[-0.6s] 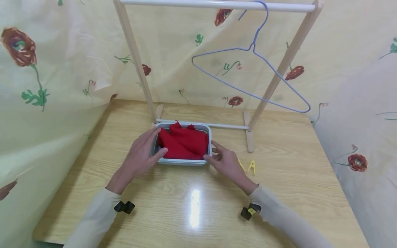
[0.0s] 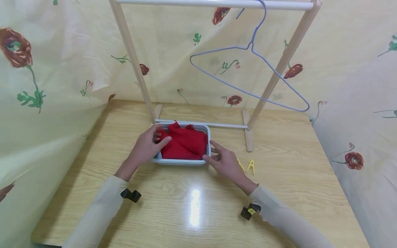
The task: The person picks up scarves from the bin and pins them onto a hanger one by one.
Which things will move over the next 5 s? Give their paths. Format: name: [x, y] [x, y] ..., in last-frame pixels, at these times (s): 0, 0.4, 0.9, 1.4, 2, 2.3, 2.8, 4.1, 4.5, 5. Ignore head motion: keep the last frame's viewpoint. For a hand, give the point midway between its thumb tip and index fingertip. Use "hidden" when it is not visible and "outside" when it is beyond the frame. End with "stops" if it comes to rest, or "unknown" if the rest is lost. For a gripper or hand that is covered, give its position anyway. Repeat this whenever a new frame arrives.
red scarf: [182, 143] [182, 143] [183, 142] [183, 142] [183, 142] [182, 142] [179, 139] [174, 131] [175, 124] [175, 121]
left hand: [173, 133] [175, 135] [177, 135] [171, 136] [179, 149] [183, 145] [178, 136] [172, 119] [171, 106] [173, 92]

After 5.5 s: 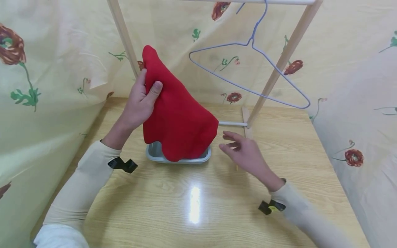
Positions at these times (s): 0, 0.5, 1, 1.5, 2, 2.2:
blue wire hanger: [249, 65] [249, 65] [249, 65] [249, 65] [252, 62] [255, 56]
right hand: [227, 140] [260, 100] [290, 61] [280, 71] [285, 65] [290, 58]

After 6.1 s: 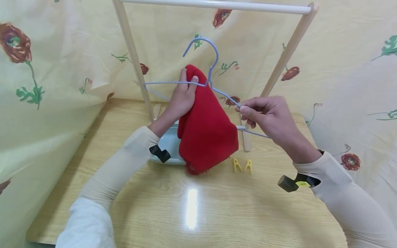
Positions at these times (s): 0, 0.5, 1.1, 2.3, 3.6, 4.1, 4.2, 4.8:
red scarf: [207, 125] [207, 137] [206, 132] [210, 129] [211, 148] [213, 145] [212, 145] [219, 131]
blue wire hanger: [209, 101] [213, 99] [211, 96] [216, 92] [205, 108] [206, 95] [207, 93] [221, 87]
left hand: [204, 75] [208, 96] [207, 102] [216, 92] [232, 121] [236, 114] [237, 117] [185, 110]
right hand: [247, 110] [249, 107] [247, 105] [256, 101] [245, 115] [247, 104] [248, 102] [264, 96]

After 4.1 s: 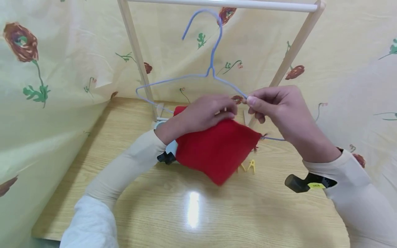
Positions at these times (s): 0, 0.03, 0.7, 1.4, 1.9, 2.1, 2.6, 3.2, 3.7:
red scarf: [217, 145] [216, 144] [223, 131] [221, 136] [221, 139] [222, 134] [223, 128] [219, 131] [221, 126]
blue wire hanger: [210, 94] [212, 92] [226, 86] [229, 91] [233, 91] [234, 91] [241, 80] [234, 80] [246, 76]
left hand: [240, 114] [241, 116] [189, 109] [198, 118] [199, 106] [198, 108] [186, 114] [191, 107] [190, 107]
right hand: [252, 103] [253, 101] [269, 95] [271, 98] [273, 100] [273, 99] [283, 86] [278, 86] [292, 80]

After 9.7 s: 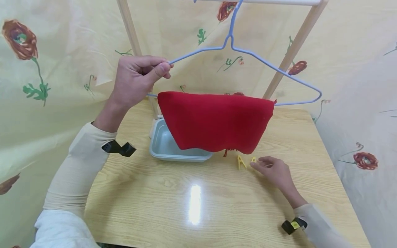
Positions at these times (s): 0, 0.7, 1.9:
yellow clothespin: [253, 162] [253, 162] [267, 152]
right hand: [262, 162] [256, 164] [274, 155]

